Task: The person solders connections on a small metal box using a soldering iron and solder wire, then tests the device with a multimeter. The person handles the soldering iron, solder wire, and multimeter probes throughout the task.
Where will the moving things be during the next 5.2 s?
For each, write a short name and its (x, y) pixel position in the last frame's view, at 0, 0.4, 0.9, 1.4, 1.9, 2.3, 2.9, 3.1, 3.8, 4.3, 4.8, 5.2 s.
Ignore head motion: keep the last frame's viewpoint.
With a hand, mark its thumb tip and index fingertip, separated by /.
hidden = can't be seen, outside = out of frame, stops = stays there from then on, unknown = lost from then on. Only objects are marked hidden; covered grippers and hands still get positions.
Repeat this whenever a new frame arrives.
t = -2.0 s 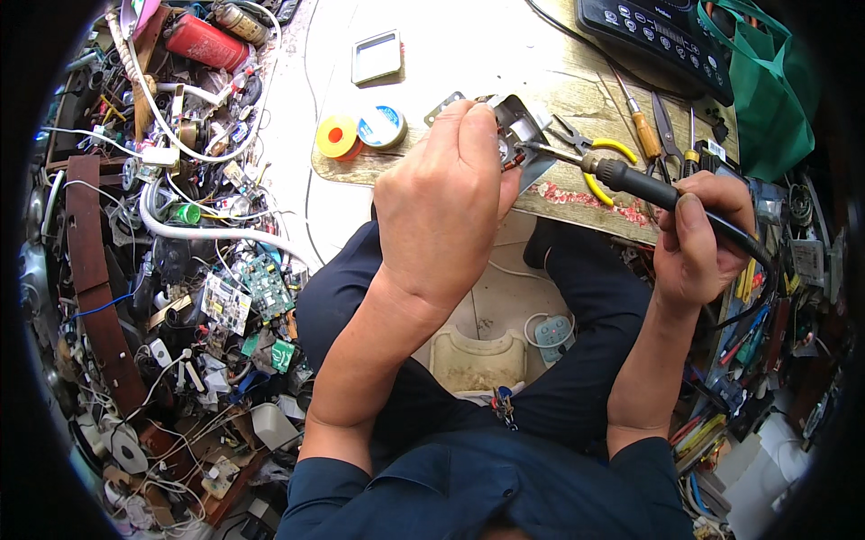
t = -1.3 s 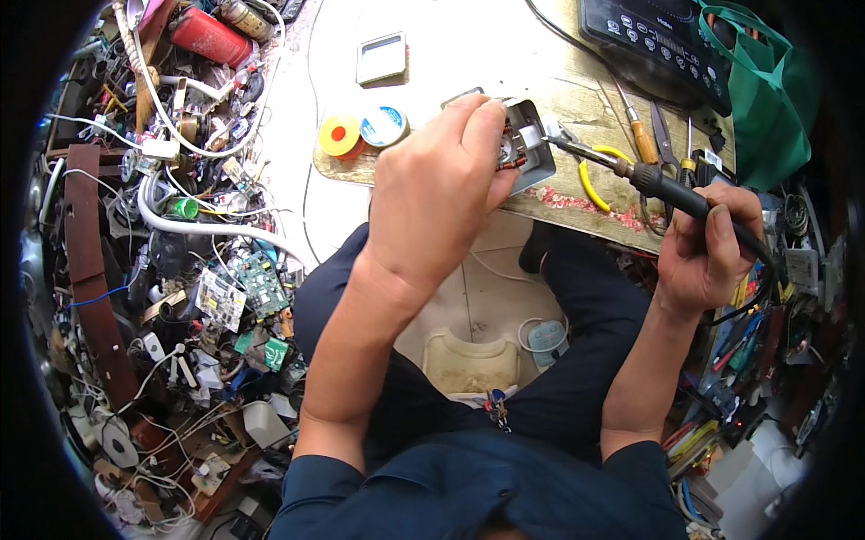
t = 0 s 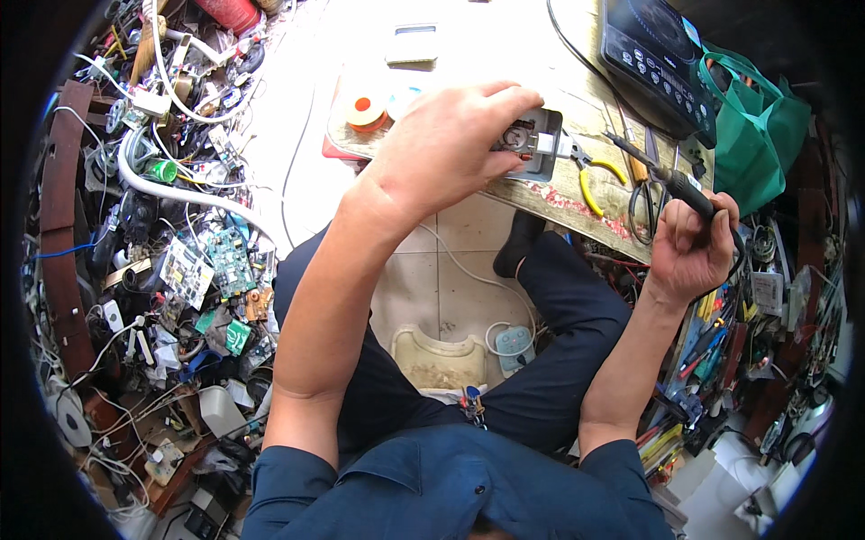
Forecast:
black-handled soldering iron: (679, 184) (681, 182) (661, 177) (650, 188) (625, 256) (612, 251) (612, 251) (621, 254) (588, 240) (590, 254) (583, 257) (571, 254)
orange spool of solder wire: (365, 109) (365, 109) (365, 109) (338, 94) (474, 225) (481, 231) (481, 230) (447, 211) (387, 202) (390, 212) (435, 220) (442, 221)
left hand: (517, 155)/(539, 97) (514, 158)/(538, 91) (379, 128)/(346, 77) (363, 108)/(336, 70) (469, 243)/(485, 176) (469, 245)/(490, 182) (469, 247)/(491, 184) (443, 232)/(457, 167) (383, 217)/(397, 172) (390, 229)/(401, 181) (439, 237)/(439, 190) (448, 237)/(446, 192)
right hand: (724, 219)/(715, 197) (724, 219)/(716, 194) (698, 221)/(701, 192) (684, 234)/(689, 205) (654, 299)/(666, 279) (641, 291)/(655, 273) (642, 292)/(655, 273) (651, 289)/(661, 272) (608, 256)/(616, 246) (619, 277)/(627, 261) (609, 289)/(623, 272) (597, 288)/(609, 268)

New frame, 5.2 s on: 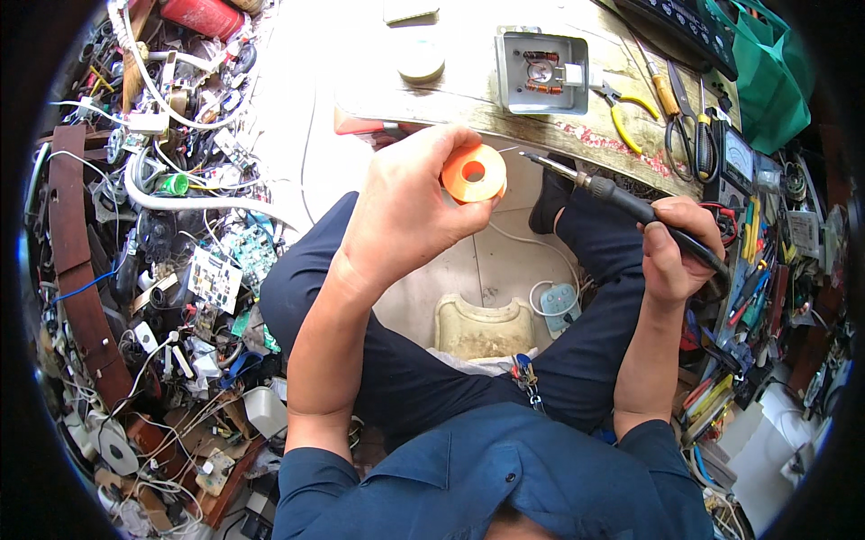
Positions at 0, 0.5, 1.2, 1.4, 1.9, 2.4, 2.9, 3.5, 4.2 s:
grey metal box with copper coils (magnetron): (542, 73) (542, 73) (542, 73) (542, 73) (542, 73) (542, 73) (542, 73) (542, 73) (533, 54)
black-handled soldering iron: (616, 196) (614, 192) (616, 192) (616, 192) (619, 191) (614, 175) (599, 167) stops
orange spool of solder wire: (474, 173) (478, 175) (481, 177) (482, 175) (482, 176) (419, 146) (365, 86) stops
left hand: (484, 190)/(474, 142) (482, 191)/(479, 145) (485, 193)/(481, 143) (486, 193)/(483, 144) (487, 193)/(484, 143) (424, 162)/(413, 111) (384, 99)/(355, 62) (498, 127)/(486, 17) (507, 91)/(488, 5)
right hand: (648, 230)/(658, 207) (644, 225)/(656, 202) (646, 225)/(656, 202) (645, 225)/(655, 202) (649, 224)/(660, 200) (633, 198)/(643, 180) (615, 184)/(622, 166) (611, 182)/(617, 164) (616, 186)/(622, 170)

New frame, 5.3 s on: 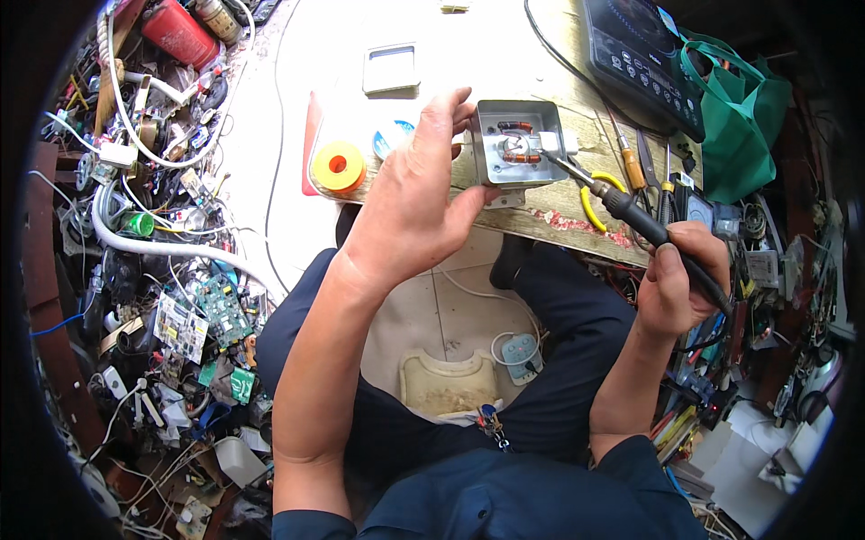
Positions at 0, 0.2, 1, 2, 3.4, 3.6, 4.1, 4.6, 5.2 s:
grey metal box with copper coils (magnetron): (518, 144) (520, 145) (521, 147) (519, 149) (517, 149) (517, 148) (516, 145) (523, 133) (530, 126)
black-handled soldering iron: (631, 213) (631, 211) (627, 213) (624, 212) (624, 213) (625, 213) (652, 214) (660, 205) (668, 190)
left hand: (486, 187)/(465, 90) (484, 187)/(465, 91) (484, 189)/(474, 92) (478, 190)/(473, 94) (475, 189)/(473, 94) (475, 190)/(473, 94) (476, 187)/(469, 89) (495, 178)/(481, 88) (509, 179)/(483, 89)
right hand: (657, 255)/(672, 236) (659, 252)/(675, 233) (658, 247)/(671, 225) (655, 249)/(667, 228) (654, 251)/(669, 229) (656, 251)/(671, 229) (684, 271)/(700, 242) (697, 251)/(700, 226) (705, 227)/(705, 207)

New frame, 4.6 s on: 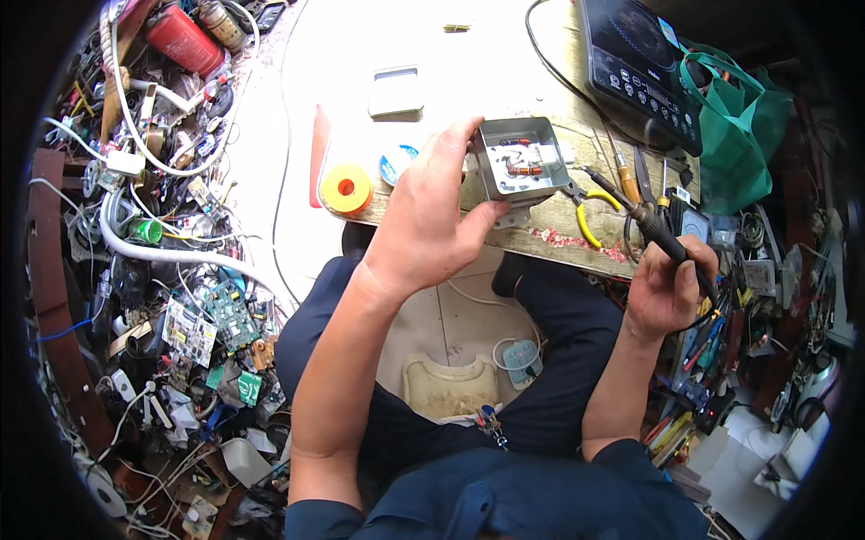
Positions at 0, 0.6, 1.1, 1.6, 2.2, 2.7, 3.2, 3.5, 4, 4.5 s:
grey metal box with copper coils (magnetron): (520, 159) (518, 138) (518, 138) (514, 144) (521, 158) (530, 182) (521, 180) (495, 188) (491, 185) (499, 196)
black-handled soldering iron: (651, 225) (660, 210) (663, 211) (665, 211) (665, 213) (672, 217) (670, 217) (657, 215) (664, 240) (714, 405)
left hand: (494, 202)/(481, 116) (507, 203)/(483, 118) (510, 205)/(488, 119) (515, 206)/(496, 118) (511, 225)/(503, 135) (509, 248)/(518, 168) (503, 247)/(498, 162) (482, 243)/(461, 161) (486, 214)/(435, 159) (430, 207)/(379, 142)
right hand: (685, 270)/(689, 247) (695, 246)/(695, 227) (698, 245)/(696, 228) (700, 246)/(696, 225) (699, 244)/(695, 223) (704, 245)/(698, 225) (701, 245)/(698, 227) (695, 243)/(691, 225) (692, 267)/(697, 254) (717, 430)/(715, 424)

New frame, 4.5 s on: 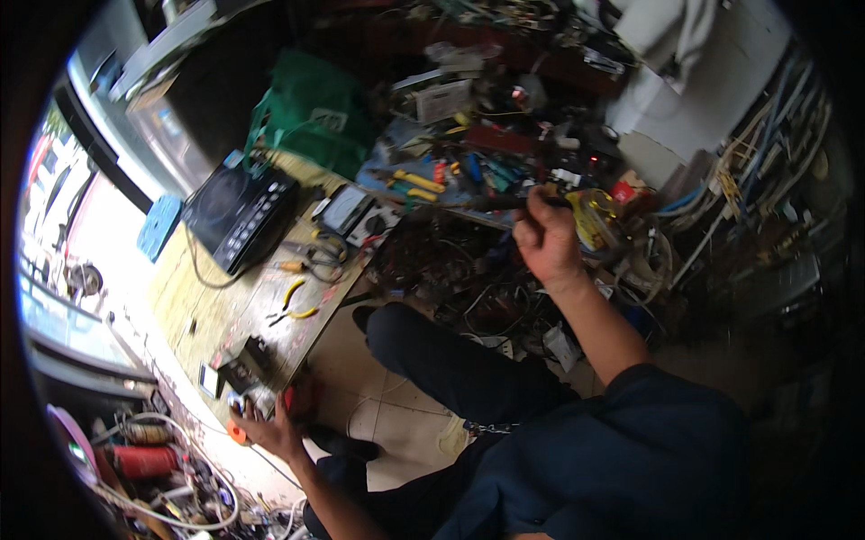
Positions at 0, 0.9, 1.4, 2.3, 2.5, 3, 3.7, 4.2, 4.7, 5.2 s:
grey metal box with copper coils (magnetron): (245, 366) (245, 366) (245, 366) (245, 366) (245, 366) (225, 357) (224, 345) stops
left hand: (276, 393)/(231, 400) (395, 501)/(367, 494) (420, 506)/(388, 498) (282, 379)/(231, 396) (281, 368)/(235, 380) (263, 351)/(232, 368) (259, 356)/(216, 343) stops
right hand: (534, 197)/(533, 196) (618, 156)/(616, 156) (583, 161)/(583, 162) (368, 309)/(349, 285) (298, 349)/(261, 315) (271, 349)/(238, 313) (265, 345)/(240, 308) (255, 327)/(224, 297) (241, 340)/(235, 328) (248, 329)/(236, 322)

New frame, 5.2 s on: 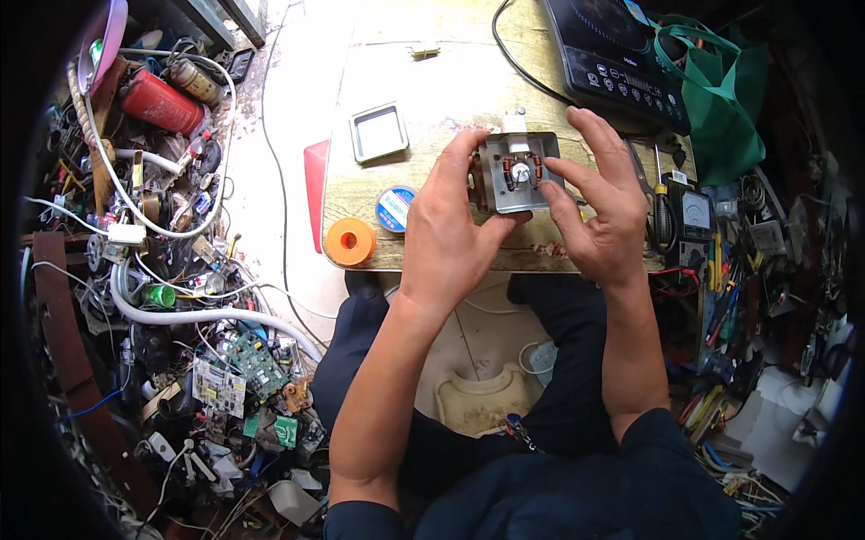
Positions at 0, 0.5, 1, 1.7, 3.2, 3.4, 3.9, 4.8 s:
grey metal box with copper coils (magnetron): (519, 171) (524, 175) (521, 180) (512, 188) (508, 186) (503, 186) (506, 182) (497, 179)
right hand: (554, 186)/(555, 160) (553, 180)/(555, 158) (550, 176)/(551, 162) (550, 177)/(550, 163) (541, 187)/(560, 187) (541, 185)/(556, 183) (545, 190)/(556, 166) (531, 180)/(520, 168)

